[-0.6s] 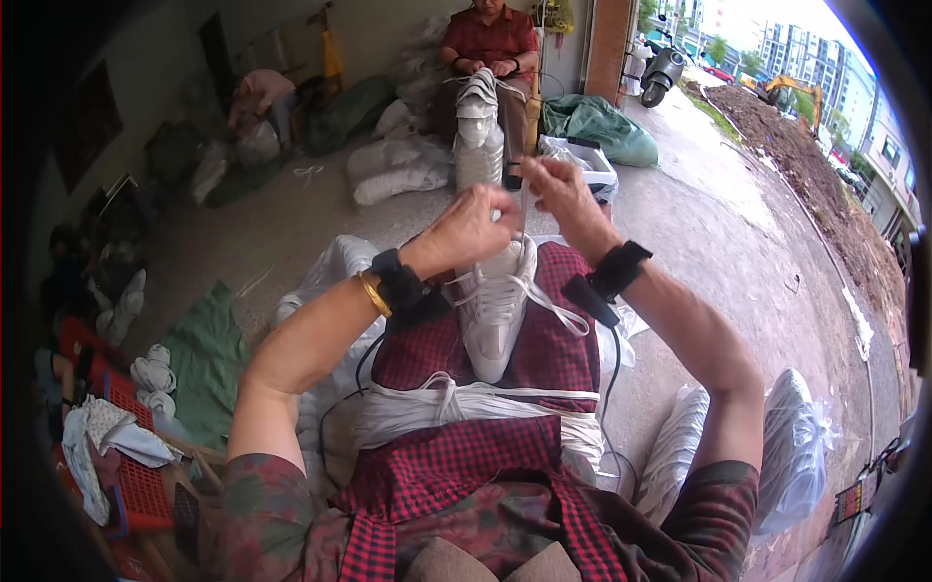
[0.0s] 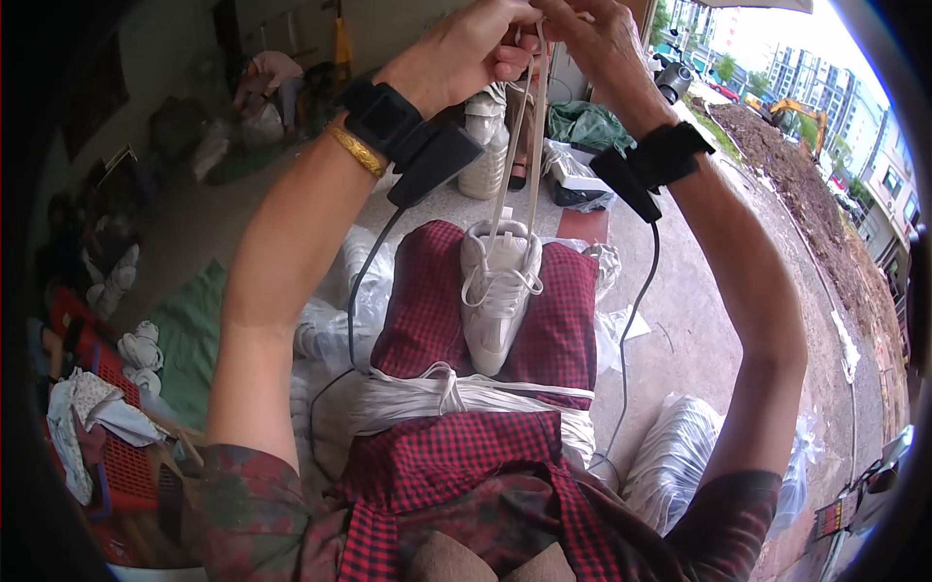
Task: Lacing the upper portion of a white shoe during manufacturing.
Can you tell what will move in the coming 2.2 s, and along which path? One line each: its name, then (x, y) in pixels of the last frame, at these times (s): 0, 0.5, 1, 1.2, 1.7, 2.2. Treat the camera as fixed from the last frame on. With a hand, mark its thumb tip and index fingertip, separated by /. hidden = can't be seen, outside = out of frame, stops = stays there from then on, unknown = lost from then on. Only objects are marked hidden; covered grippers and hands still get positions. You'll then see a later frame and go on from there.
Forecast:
flat white shoelace: (510, 244) (501, 254) (498, 264) (502, 266) (505, 266) (494, 265)
left hand: (531, 13)/(537, 36) (455, 60)/(469, 75) (346, 222)/(342, 216) (416, 244)/(424, 208) (377, 243)/(386, 229) (342, 237)/(349, 227)
right hand: outside/(538, 6) (552, 252)/(547, 237) (601, 276)/(602, 263) (611, 275)/(607, 264) (664, 277)/(660, 273) (627, 271)/(620, 260)

